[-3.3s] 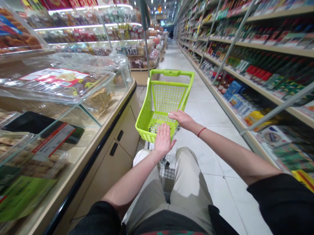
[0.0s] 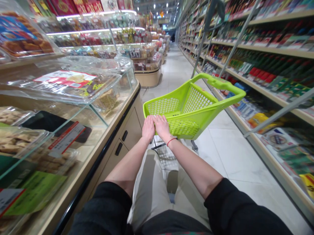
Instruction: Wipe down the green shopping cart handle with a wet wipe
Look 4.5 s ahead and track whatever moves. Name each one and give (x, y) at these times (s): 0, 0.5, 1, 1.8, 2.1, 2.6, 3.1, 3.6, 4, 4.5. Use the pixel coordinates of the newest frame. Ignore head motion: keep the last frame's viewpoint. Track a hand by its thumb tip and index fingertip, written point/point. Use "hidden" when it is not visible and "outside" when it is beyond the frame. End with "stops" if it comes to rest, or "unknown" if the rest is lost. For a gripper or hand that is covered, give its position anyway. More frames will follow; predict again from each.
small white wet wipe: (155, 117) (178, 113) (157, 118) (169, 115) (181, 113) (165, 116) (172, 115) (182, 112) (180, 112) (180, 113)
left hand: (152, 124)/(152, 117) (155, 126)/(153, 116) (156, 127)/(153, 117) (156, 129)/(151, 117) (160, 128)/(153, 114) (164, 129)/(160, 116) (165, 129)/(161, 116) stops
right hand: (154, 122)/(151, 117) (180, 117)/(177, 112) (161, 123)/(156, 118) (170, 120)/(165, 115) (183, 117)/(179, 111) (168, 121)/(164, 116) (172, 119)/(169, 114) (187, 117)/(181, 112) (183, 117)/(179, 112) (185, 118)/(179, 113)

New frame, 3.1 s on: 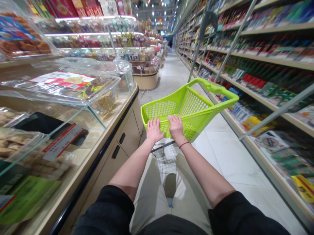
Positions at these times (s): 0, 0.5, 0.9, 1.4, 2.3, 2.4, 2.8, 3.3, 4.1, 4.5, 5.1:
small white wet wipe: (170, 117) (180, 115) (178, 115) (178, 116) (176, 117) (188, 113) (179, 115) (182, 115) (173, 117) (197, 109) (186, 114)
left hand: (163, 132)/(159, 119) (163, 133)/(159, 120) (163, 133)/(159, 120) (163, 134)/(159, 121) (163, 133)/(160, 122) (163, 133)/(160, 122) (163, 133)/(160, 121) (163, 133)/(159, 121) (160, 133)/(158, 122) (160, 132)/(157, 122) (156, 132)/(154, 123)
right hand: (170, 122)/(167, 117) (184, 120)/(179, 114) (181, 120)/(177, 114) (183, 121)/(177, 116) (183, 122)/(176, 116) (193, 119)/(187, 112) (181, 120)/(176, 115) (188, 119)/(181, 114) (178, 122)/(172, 117) (197, 113)/(194, 109) (189, 118)/(184, 114)

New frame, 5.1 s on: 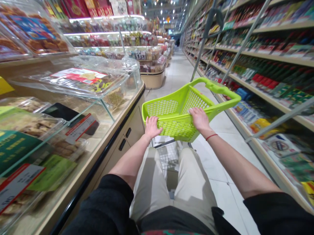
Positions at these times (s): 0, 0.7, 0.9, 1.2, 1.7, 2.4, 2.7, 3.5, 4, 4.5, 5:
small white wet wipe: (191, 111) (182, 114) (189, 111) (204, 106) (192, 112) (188, 114) (195, 112) (190, 113) (206, 107) (206, 107) (185, 114)
left hand: (161, 128)/(159, 119) (178, 129)/(177, 115) (176, 129)/(175, 116) (178, 129)/(176, 116) (178, 129)/(175, 118) (178, 128)/(177, 118) (177, 128)/(177, 118) (176, 127)/(175, 118) stops
right hand: (194, 115)/(189, 111) (183, 118)/(180, 113) (192, 115)/(188, 111) (205, 111)/(202, 106) (194, 116)/(190, 112) (191, 119)/(187, 114) (197, 116)/(193, 112) (193, 118)/(187, 113) (206, 113)/(202, 108) (208, 112)/(203, 107) (187, 120)/(183, 114)

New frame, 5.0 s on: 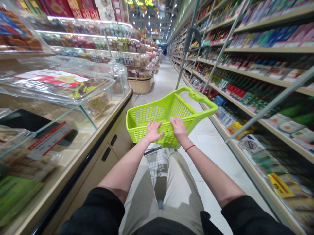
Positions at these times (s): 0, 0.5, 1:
small white wet wipe: (172, 120) (196, 112) (181, 117)
right hand: (173, 125)/(170, 120) (198, 115)/(194, 112) (183, 122)/(178, 117)

